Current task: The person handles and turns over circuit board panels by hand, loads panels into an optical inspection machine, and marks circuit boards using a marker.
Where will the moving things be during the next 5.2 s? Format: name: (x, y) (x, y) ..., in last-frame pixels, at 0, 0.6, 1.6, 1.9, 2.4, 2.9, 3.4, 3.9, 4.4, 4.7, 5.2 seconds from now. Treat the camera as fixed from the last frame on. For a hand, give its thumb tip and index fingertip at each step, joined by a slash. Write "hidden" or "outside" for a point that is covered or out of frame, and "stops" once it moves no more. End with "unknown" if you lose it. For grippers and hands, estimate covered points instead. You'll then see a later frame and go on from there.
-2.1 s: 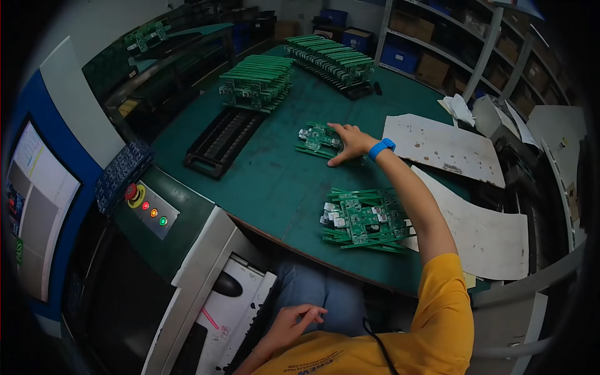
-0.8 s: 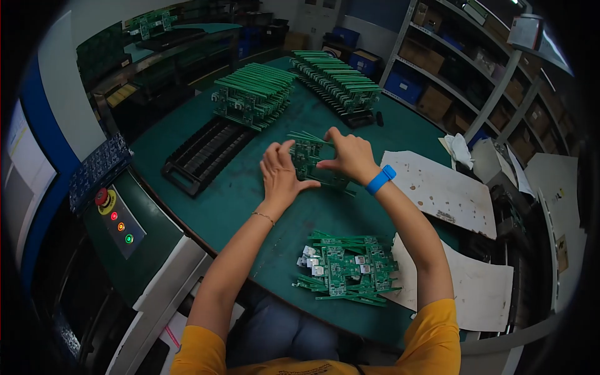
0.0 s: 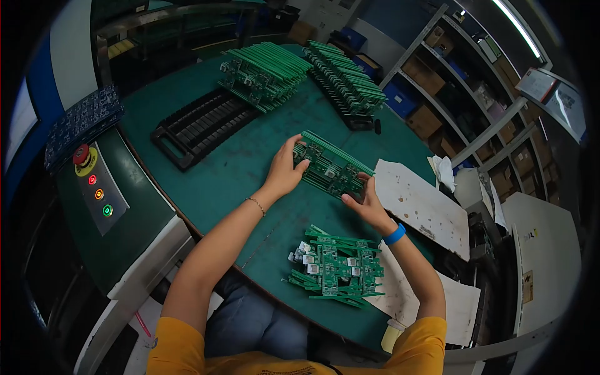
bunch of green circuit board panels: (331, 168) (328, 165) (244, 82) (243, 83) (242, 83) (247, 87) (244, 89) (242, 81) stops
left hand: (310, 163)/(300, 138) (303, 159)/(295, 136) (207, 43)/(218, 59) (211, 43)/(214, 58) (218, 45)/(218, 59) (231, 52)/(208, 61) (227, 57)/(207, 65) (249, 89)/(222, 92) (257, 86)/(229, 86) (280, 86)/(266, 81) (299, 146)/(298, 138)
right hand: (346, 195)/(358, 174) (342, 185)/(351, 183) (256, 99)/(268, 93) (256, 98)/(267, 92) (256, 96)/(267, 89) (266, 101)/(276, 94) (277, 106)/(285, 94) (384, 187)/(388, 175) (449, 232)/(452, 226) (462, 234)/(466, 231) (478, 235)/(477, 238)

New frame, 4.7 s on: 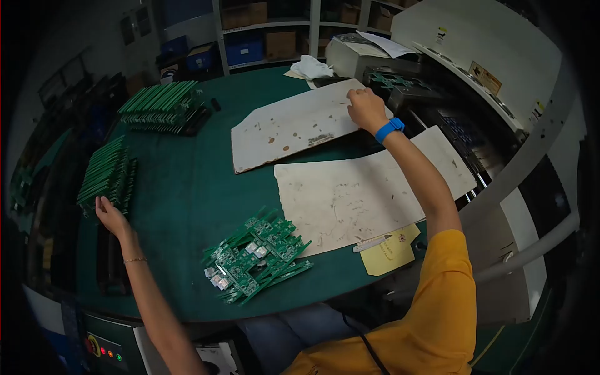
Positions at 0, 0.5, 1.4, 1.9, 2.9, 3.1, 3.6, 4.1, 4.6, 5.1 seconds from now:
green H-shaped circuit board panel: (396, 82) (397, 82) (391, 82) (317, 83) (271, 328) (267, 330) (267, 337) stops
left hand: (99, 198)/(97, 200) (142, 216)/(141, 207) (145, 216)/(145, 209) (147, 216)/(147, 210) (275, 374)/(238, 334) outside/(235, 340) outside/(235, 347) outside/(238, 346) outside/(239, 341) outside/(241, 346)
right hand: (351, 107)/(351, 101) (377, 87)/(379, 90) (372, 87)/(372, 89) (323, 88)/(321, 88) (298, 257)/(298, 243) (305, 261)/(295, 242) (316, 300)/(305, 255) (330, 313)/(308, 264) (326, 313)/(306, 266) (321, 305)/(306, 262)

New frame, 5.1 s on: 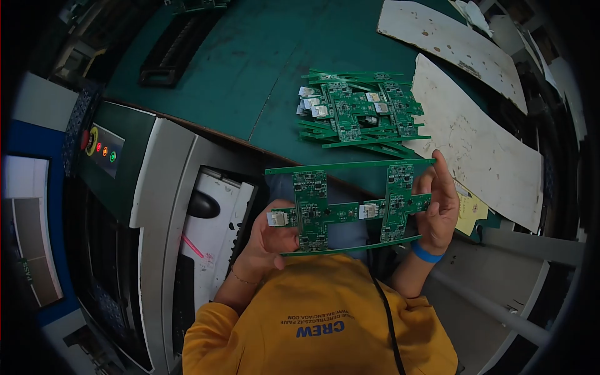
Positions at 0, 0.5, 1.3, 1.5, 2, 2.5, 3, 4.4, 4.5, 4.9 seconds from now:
left hand: (277, 263)/(291, 200) (279, 260)/(292, 199) (275, 252)/(290, 197) (274, 251)/(291, 195) (274, 252)/(290, 198) (278, 254)/(291, 199) (279, 264)/(295, 202) (269, 251)/(289, 197) stops
right hand: (432, 207)/(433, 152) (432, 209)/(433, 153) (431, 214)/(432, 155) (431, 213)/(431, 154) (431, 210)/(429, 152) (432, 201)/(429, 148) (427, 194)/(425, 147) unknown

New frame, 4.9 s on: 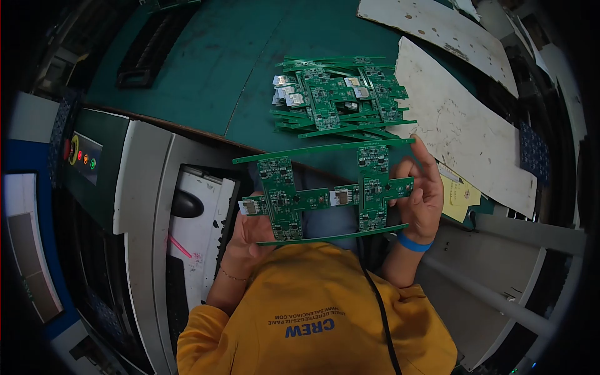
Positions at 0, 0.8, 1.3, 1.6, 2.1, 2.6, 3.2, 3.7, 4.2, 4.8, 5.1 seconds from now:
green H-shaped circuit board panel: (324, 198) (329, 196) (328, 197) (326, 196) (319, 193) (313, 190) (313, 189) (323, 183) (323, 183) (316, 182) (311, 181)
left hand: (249, 249)/(270, 191) (251, 262)/(266, 198) (248, 260)/(266, 193) (248, 256)/(266, 190) (243, 250)/(268, 195) (238, 241)/(266, 188) (243, 239)/(267, 192) (243, 244)/(267, 190) (245, 242)/(263, 188) (238, 232)/(263, 188) (235, 224)/(262, 184)

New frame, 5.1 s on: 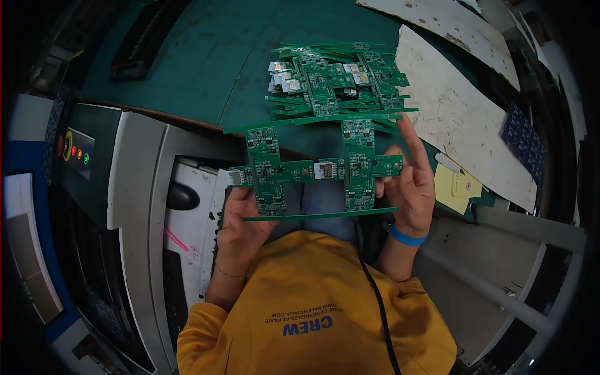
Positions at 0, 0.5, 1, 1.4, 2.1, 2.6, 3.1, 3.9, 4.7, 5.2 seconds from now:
green H-shaped circuit board panel: (308, 171) (306, 170) (339, 115) (340, 81) (337, 75) stops
blue circuit board panel: (523, 142) (523, 142) (523, 142) (523, 142) (531, 149) (517, 163) (526, 87) (157, 329) (109, 320) (94, 308)
blue circuit board panel: (105, 314) (105, 314) (105, 314) (105, 314) (105, 314) (105, 314) (105, 314) (105, 314) (90, 281) (148, 373)
left hand: (229, 216)/(257, 174) (229, 211)/(253, 170) (257, 161)/(259, 124) (294, 106)/(295, 92) (297, 106)/(296, 98) (294, 110)/(294, 100) (263, 132)/(259, 112) (128, 353)/(114, 329) (89, 309)/(93, 307) outside
right hand: (410, 169)/(401, 118) (409, 171)/(398, 120) (432, 126)/(434, 84) (420, 88)/(411, 66) (507, 109)/(528, 107) (495, 130)/(512, 118) (556, 83)/(558, 87) (188, 308)/(163, 275) (106, 275)/(93, 251) (81, 278)/(78, 264)

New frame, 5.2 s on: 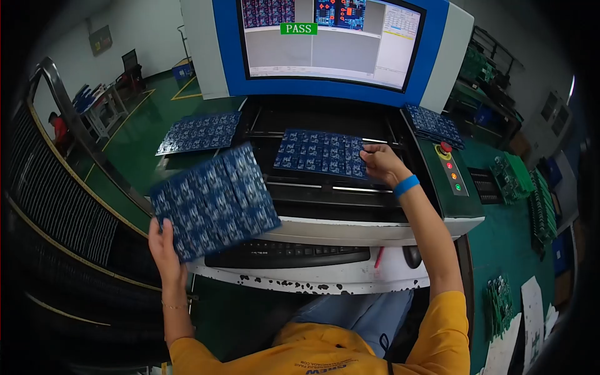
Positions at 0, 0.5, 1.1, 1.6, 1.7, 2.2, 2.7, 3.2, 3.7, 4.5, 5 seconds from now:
blue circuit board panel: (322, 155) (312, 159) (278, 156) (278, 156) (278, 156) (278, 156) (278, 156) hidden hidden hidden hidden
blue circuit board panel: (216, 202) (276, 264) (298, 272) (342, 283) (342, 285) (345, 300) (335, 300) (327, 290) (345, 290) (353, 299) (355, 297)
pink marker: (379, 257) (379, 257) (379, 257) (379, 257) (379, 257) (379, 257) (379, 257) (388, 258) (425, 295) (386, 314) (426, 305)
left hand: (165, 218)/(170, 212) (231, 263)/(234, 255) (253, 269)/(257, 262) (295, 278)/(301, 272) (298, 281)/(303, 275) (291, 290)/(287, 278) (292, 285)/(300, 284) (296, 284)/(299, 280) (317, 284)/(320, 281) (330, 301)/(330, 300) (320, 289)/(326, 286)
right hand: (361, 152)/(364, 148) (348, 156)/(354, 152) (380, 174)/(384, 159) (458, 189)/(463, 190) (455, 193)/(459, 192) (384, 301)/(388, 288) (370, 298)/(370, 286) (391, 261)/(397, 263) (448, 289)/(432, 289) (374, 289)/(380, 293) (421, 283)/(423, 284)

